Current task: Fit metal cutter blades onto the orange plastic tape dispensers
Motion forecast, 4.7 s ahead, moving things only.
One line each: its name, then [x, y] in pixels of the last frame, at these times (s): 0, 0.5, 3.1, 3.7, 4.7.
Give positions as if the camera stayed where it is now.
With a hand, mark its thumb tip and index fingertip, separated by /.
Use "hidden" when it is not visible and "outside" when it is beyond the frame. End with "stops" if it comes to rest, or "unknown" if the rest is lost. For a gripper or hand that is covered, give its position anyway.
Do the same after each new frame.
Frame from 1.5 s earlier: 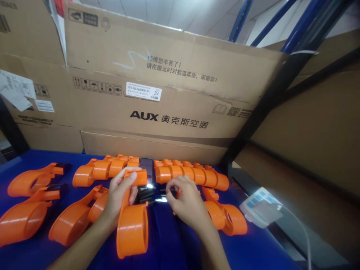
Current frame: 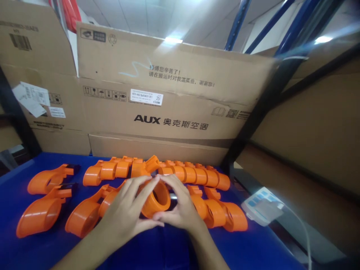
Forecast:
orange tape dispenser: [153, 191] [90, 153] [84, 169] stops
orange tape dispenser: [42, 211] [42, 211] [122, 208] [158, 203] [156, 208]
black plastic blade cover: [70, 186] hidden hidden [162, 165] [157, 169]
small blue plastic clip: hidden hidden [147, 177] [165, 173] [163, 177]
left hand: [159, 218]/[158, 178] [87, 165]/[98, 144] [139, 190]/[139, 173] [160, 169]/[161, 162] [158, 175]/[157, 164]
right hand: [152, 221]/[158, 177] [169, 188]/[166, 169] [157, 191]/[155, 173] [167, 177]/[162, 167] [167, 181]/[162, 189]

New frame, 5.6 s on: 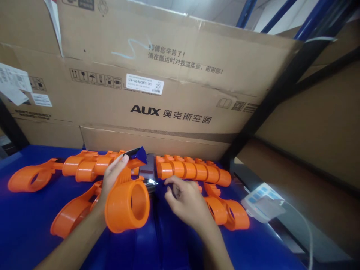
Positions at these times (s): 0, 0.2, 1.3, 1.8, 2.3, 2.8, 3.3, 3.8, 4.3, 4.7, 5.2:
orange tape dispenser: [134, 202] [130, 201] [156, 225] [147, 219] [152, 223] [153, 226] [140, 227] [145, 224] [146, 222] [147, 224] [134, 215]
metal cutter blade: hidden hidden hidden hidden hidden hidden hidden [147, 171] [148, 170] [149, 171] [140, 164]
black plastic blade cover: [139, 157] [135, 155] [154, 179] [148, 173] [150, 175] [153, 181] [148, 179] [147, 175] [148, 175] [151, 177] [167, 173]
small blue plastic clip: [148, 161] [145, 158] [165, 182] [158, 177] [161, 179] [164, 184] [181, 183] [171, 188] hidden hidden hidden
long blue plastic guard: [164, 214] [170, 231] stops
right hand: [170, 188]/[165, 188] [172, 197]/[167, 198] [163, 186]/[160, 177] [162, 186]/[158, 173] [166, 187]/[159, 176] [165, 187]/[162, 182] [180, 181]/[171, 182] [175, 184]/[170, 185] [173, 183]/[170, 183] [166, 184]/[161, 174] [171, 177]/[169, 171]

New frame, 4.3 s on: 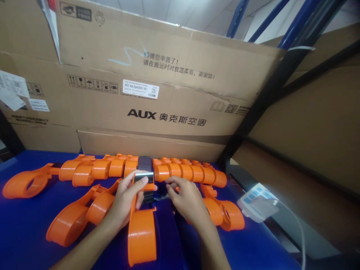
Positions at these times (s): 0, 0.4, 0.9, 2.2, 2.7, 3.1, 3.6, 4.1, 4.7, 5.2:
orange tape dispenser: [142, 225] [143, 226] [130, 218] [126, 223] [128, 225] [132, 225] [139, 230] [139, 225] [132, 221] [138, 212]
metal cutter blade: [144, 173] [146, 174] [136, 167] [135, 170] [139, 174] [141, 172] [151, 180] [161, 175] [167, 196] [162, 197]
black plastic blade cover: [144, 178] [147, 180] [162, 175] [155, 186] [149, 196] hidden hidden hidden hidden hidden
left hand: [148, 176]/[147, 178] [149, 176]/[149, 181] [129, 165]/[142, 179] [131, 171]/[142, 174] [136, 175]/[143, 174] [141, 174]/[146, 173] [151, 181]/[153, 179] [146, 175]/[147, 176] [139, 169]/[142, 171] [134, 163]/[139, 165]
right hand: [169, 185]/[166, 185] [162, 186]/[157, 177] [167, 179]/[165, 173] [161, 187]/[157, 182] [153, 191]/[148, 189] [158, 185]/[153, 183] [157, 183]/[155, 182] [168, 174]/[167, 176] [178, 190]/[175, 194] [171, 186]/[169, 186]

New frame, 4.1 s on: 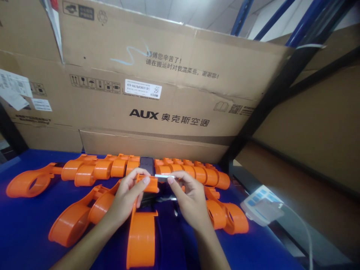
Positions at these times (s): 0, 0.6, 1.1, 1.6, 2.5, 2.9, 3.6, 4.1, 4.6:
orange tape dispenser: [142, 228] [135, 223] [140, 214] [162, 195] [26, 215] [46, 227] stops
orange tape dispenser: [30, 182] [30, 182] [30, 182] [30, 182] [30, 182] [30, 182] [16, 169] [138, 195] [162, 199]
metal cutter blade: [164, 176] [169, 197] [164, 199] hidden hidden hidden hidden hidden hidden
long blue plastic guard: hidden hidden hidden hidden hidden hidden hidden [153, 182] [167, 179]
left hand: [148, 176]/[149, 177] [141, 170]/[145, 172] [136, 164]/[141, 166] unknown
right hand: [171, 176]/[170, 177] [180, 192]/[178, 195] [174, 187]/[171, 187] [165, 223]/[162, 175] [194, 185]/[175, 180] [198, 185]/[177, 185] [190, 187]/[170, 189] [162, 184]/[165, 162] [176, 174]/[181, 156]

